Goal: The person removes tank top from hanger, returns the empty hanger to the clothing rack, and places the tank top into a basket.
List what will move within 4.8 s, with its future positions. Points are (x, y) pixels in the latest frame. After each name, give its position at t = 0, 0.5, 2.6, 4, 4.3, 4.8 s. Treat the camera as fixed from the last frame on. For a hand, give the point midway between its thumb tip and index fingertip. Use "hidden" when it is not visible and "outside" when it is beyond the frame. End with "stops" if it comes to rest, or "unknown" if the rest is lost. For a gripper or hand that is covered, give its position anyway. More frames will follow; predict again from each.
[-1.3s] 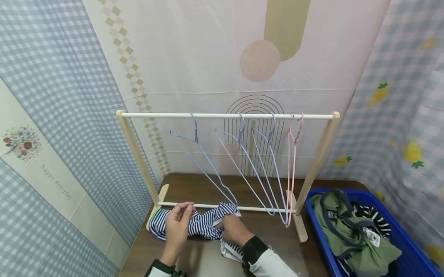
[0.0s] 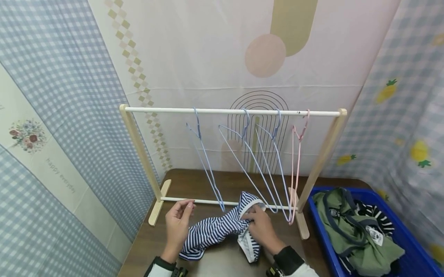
navy and white striped tank top: (223, 227) (258, 225) hidden (353, 241) (356, 244) (357, 245)
left hand: (194, 202) (191, 201) (194, 209) (210, 218) (207, 218) (207, 220)
right hand: (250, 220) (284, 206) unknown

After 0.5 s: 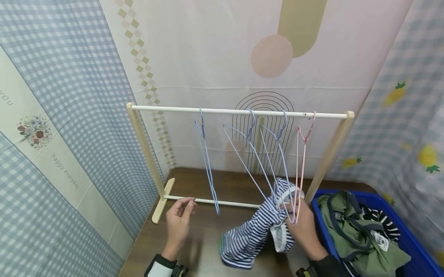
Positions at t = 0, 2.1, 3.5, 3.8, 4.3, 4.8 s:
navy and white striped tank top: (261, 225) hidden (357, 245) (360, 249) stops
left hand: (195, 200) (198, 208) (213, 217) (210, 217) stops

